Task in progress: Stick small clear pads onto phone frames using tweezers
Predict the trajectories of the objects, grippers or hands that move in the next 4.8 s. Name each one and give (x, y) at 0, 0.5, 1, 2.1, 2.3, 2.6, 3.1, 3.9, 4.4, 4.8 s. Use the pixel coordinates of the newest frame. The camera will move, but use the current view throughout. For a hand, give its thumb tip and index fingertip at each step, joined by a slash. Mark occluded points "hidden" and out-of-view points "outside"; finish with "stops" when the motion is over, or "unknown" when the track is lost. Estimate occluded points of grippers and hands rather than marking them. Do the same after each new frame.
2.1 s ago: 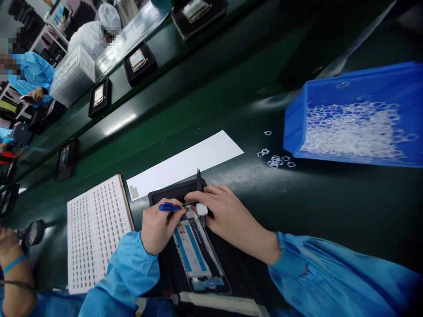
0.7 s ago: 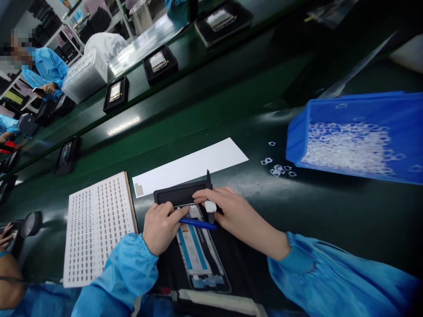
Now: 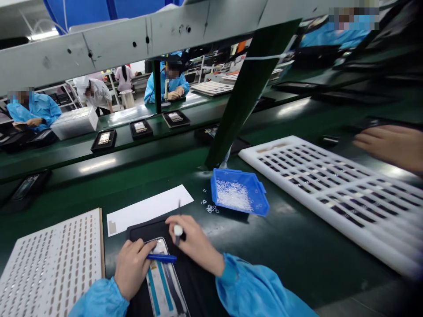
blue pen-shaped tool: (161, 258) (155, 262) (130, 254) (87, 247) (115, 240) (122, 242) (125, 244) (117, 241) (156, 230) (158, 232)
black tweezers with white wrap: (178, 226) (244, 191) (241, 196) (211, 200) (160, 207) (129, 208) (125, 210) (175, 229) stops
left hand: (144, 250)/(155, 242) (142, 246)/(152, 238) (135, 238)/(139, 232) (91, 237)/(100, 234) (106, 235)/(112, 231) (111, 240)/(118, 229) (109, 245)/(120, 230) (119, 234)/(124, 228) (153, 235)/(151, 240) (153, 238)/(152, 241)
right hand: (180, 229)/(171, 224) (236, 194)/(233, 186) (227, 190)/(230, 187) (196, 194)/(193, 193) (146, 207)/(149, 208) (119, 209)/(125, 212) (117, 212)/(122, 214) (161, 226)/(172, 240) (162, 229)/(168, 238) (163, 230)/(169, 238)

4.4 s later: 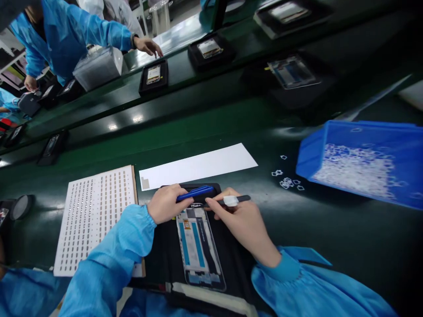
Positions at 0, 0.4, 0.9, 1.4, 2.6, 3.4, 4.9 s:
blue pen-shaped tool: (194, 194) (197, 196) (197, 197) (198, 197) (198, 195) (140, 233) (237, 112)
black tweezers with white wrap: (226, 202) (227, 202) (227, 202) (226, 203) (235, 204) (293, 199) (221, 194)
black tray with phone frame: (199, 245) (199, 245) (199, 245) (199, 245) (199, 245) (185, 220) (98, 137)
black tray with phone frame: (290, 75) (290, 75) (290, 75) (290, 75) (290, 75) (290, 75) (243, 88)
left hand: (191, 199)/(188, 203) (191, 201)/(189, 204) (190, 201)/(189, 202) (191, 202)/(190, 202) (192, 203)/(191, 200) (156, 245)/(146, 215) (230, 122)/(226, 117)
right hand: (207, 196)/(213, 206) (208, 197)/(213, 206) (208, 197)/(213, 205) (208, 197)/(214, 206) (213, 197)/(220, 205) (269, 184)/(257, 172) (212, 190)/(196, 187)

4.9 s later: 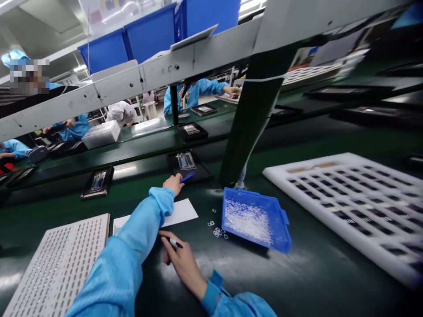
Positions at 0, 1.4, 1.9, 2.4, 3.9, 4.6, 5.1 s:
blue pen-shaped tool: (186, 178) outside (35, 256) (63, 229) (109, 266) (113, 239) (113, 239)
black tweezers with white wrap: (172, 241) (175, 244) (170, 255) (162, 255) (156, 255) (182, 248) (181, 241)
black tray with phone frame: (187, 164) (149, 290) (153, 298) stops
left hand: (183, 184)/(181, 180) outside/(158, 312) (49, 248)/(62, 261) (76, 230)/(73, 226) (131, 254)/(127, 254) (129, 241)/(124, 240) (131, 241)/(125, 239)
right hand: (162, 236)/(156, 234) (167, 244)/(167, 231) (166, 254)/(158, 244) (153, 255)/(151, 248) (138, 249)/(145, 241) (168, 238)/(175, 233) unknown

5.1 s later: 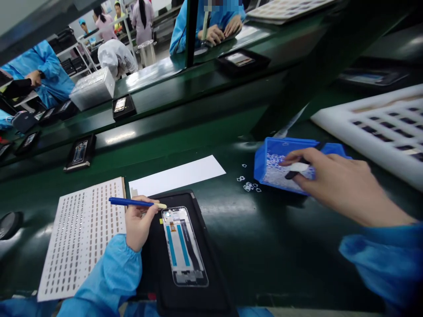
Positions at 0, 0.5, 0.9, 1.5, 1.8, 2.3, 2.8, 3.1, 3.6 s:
blue pen-shaped tool: (135, 203) (148, 196) (149, 197) (151, 197) (155, 201) (159, 205) (161, 209) (164, 215) (175, 222)
black tweezers with white wrap: (217, 199) (214, 192) (329, 183) (262, 197) (197, 202) (194, 205) stops
left hand: (156, 204)/(148, 202) (165, 200)/(159, 198) (165, 201)/(161, 198) (166, 201)/(163, 199) (171, 205)/(169, 203) (176, 207)/(173, 206) (176, 212)/(176, 210) (177, 214)/(177, 212) (181, 215)/(182, 215)

